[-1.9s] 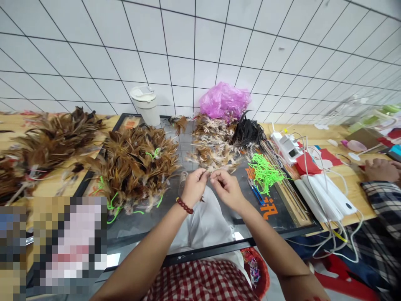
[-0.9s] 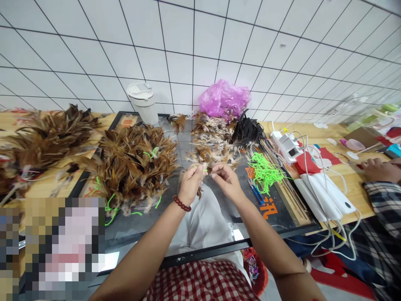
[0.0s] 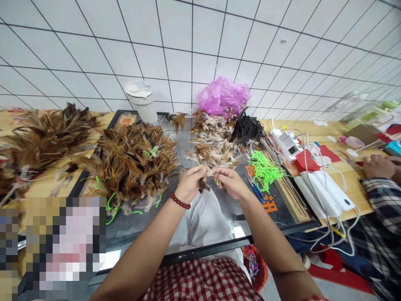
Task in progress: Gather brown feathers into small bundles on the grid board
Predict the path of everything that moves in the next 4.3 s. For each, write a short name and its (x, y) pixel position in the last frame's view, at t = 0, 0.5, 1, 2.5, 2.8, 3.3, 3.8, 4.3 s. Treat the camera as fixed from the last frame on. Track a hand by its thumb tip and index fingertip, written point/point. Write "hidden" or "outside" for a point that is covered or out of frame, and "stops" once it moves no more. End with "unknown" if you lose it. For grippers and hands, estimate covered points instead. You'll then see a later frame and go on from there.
brown feather bundle with green tie: (204, 181) (213, 175) (212, 176) (215, 175) (217, 164) (218, 169) (199, 182) (203, 178)
left hand: (208, 168)/(209, 172) (216, 180)/(217, 187) (216, 178)/(221, 184) (211, 176)/(216, 175) (210, 175)/(214, 176) (222, 177)/(221, 184) (199, 175)/(196, 176) (192, 179)/(193, 184)
right hand: (214, 174)/(212, 173) (216, 174)/(219, 171) (216, 176)/(214, 177) (217, 174)/(214, 174) (227, 164)/(225, 169) (226, 167)/(224, 169) (208, 183)/(206, 187) (204, 195)/(196, 198)

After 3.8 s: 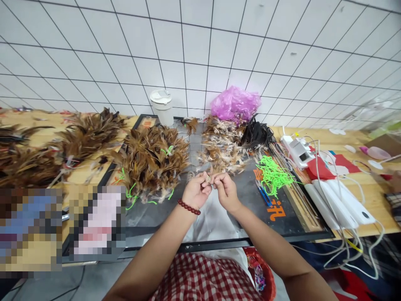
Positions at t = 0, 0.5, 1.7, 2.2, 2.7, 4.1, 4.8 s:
brown feather bundle with green tie: (208, 178) (212, 175) (151, 156) (153, 151) stops
left hand: (208, 174)/(205, 174) (202, 176)/(202, 181) (160, 150)/(154, 152) (173, 148)/(167, 144) (143, 130)/(141, 127) (200, 166)/(203, 164) (221, 167)/(218, 170)
right hand: (216, 181)/(215, 185) (212, 192)/(204, 193) (206, 196)/(199, 196) (207, 194)/(200, 195) (207, 194)/(200, 194) (207, 197)/(203, 197) (228, 166)/(225, 167)

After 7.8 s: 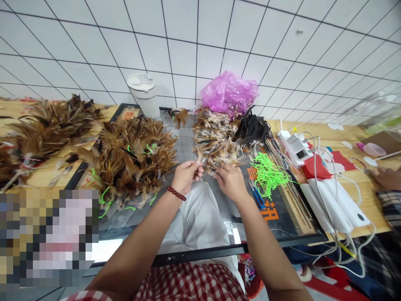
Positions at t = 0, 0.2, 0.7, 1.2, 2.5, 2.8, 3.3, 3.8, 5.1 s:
small bunch of brown and white feathers: (200, 157) (200, 157) (214, 169) (216, 175) (213, 167) (212, 165) (201, 157) (212, 164) (196, 155)
left hand: (204, 161)/(202, 166) (204, 161)/(202, 166) (217, 172)/(213, 176) (218, 179)/(219, 183) (217, 171)/(215, 175) (215, 171)/(213, 174) (207, 163)/(207, 166) (214, 173)/(212, 178) (205, 161)/(204, 164)
right hand: (216, 175)/(216, 175) (218, 171)/(217, 173) (214, 171)/(216, 174) (214, 172)/(216, 178) (215, 169)/(218, 170) (215, 168)/(215, 165) (218, 169)/(218, 172) (220, 168)/(218, 167) (216, 168)/(217, 171)

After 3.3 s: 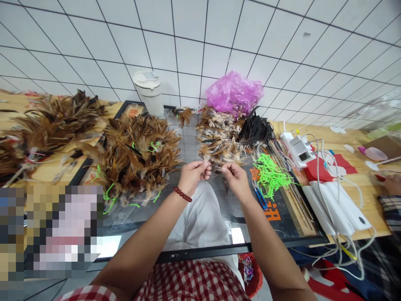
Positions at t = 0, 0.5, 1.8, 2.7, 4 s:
small bunch of brown and white feathers: (206, 156) (216, 163) (201, 153) (203, 154) (207, 155)
left hand: (212, 163)/(211, 165) (218, 172)/(216, 177) (209, 161)/(208, 163) (209, 160)/(208, 165) (213, 164)/(211, 168)

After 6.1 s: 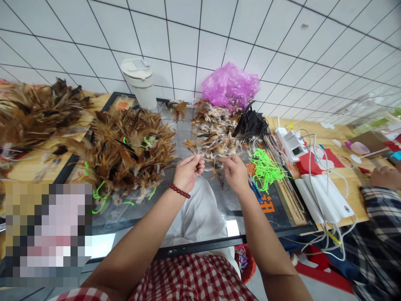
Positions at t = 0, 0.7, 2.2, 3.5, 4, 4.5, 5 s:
small bunch of brown and white feathers: (196, 150) (198, 148) (204, 153) (214, 158) (217, 160) (191, 146) (211, 157)
left hand: (202, 155)/(203, 157) (205, 155)/(204, 157) (209, 159)/(208, 162) (218, 170)/(215, 175) (219, 169)/(217, 175) (201, 154)/(201, 155) (210, 165)/(211, 169)
right hand: (225, 164)/(218, 161) (212, 169)/(209, 169) (218, 165)/(217, 167) (216, 165)/(213, 173) (216, 165)/(216, 169) (220, 165)/(217, 163) (218, 168)/(215, 169)

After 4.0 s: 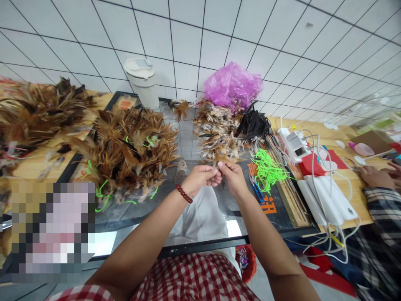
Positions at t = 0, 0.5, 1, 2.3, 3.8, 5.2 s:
small bunch of brown and white feathers: (219, 160) (193, 146) (213, 157) (212, 157) (220, 162) (201, 150)
left hand: (221, 169)/(219, 175) (203, 153)/(202, 154) (212, 165)/(213, 168) (215, 165)/(216, 168) (217, 170)/(216, 177) (207, 157)/(207, 159)
right hand: (218, 165)/(217, 169) (222, 165)/(219, 163) (219, 168)/(217, 169) (213, 170)/(218, 153) (218, 168)/(217, 169) (230, 167)/(223, 163)

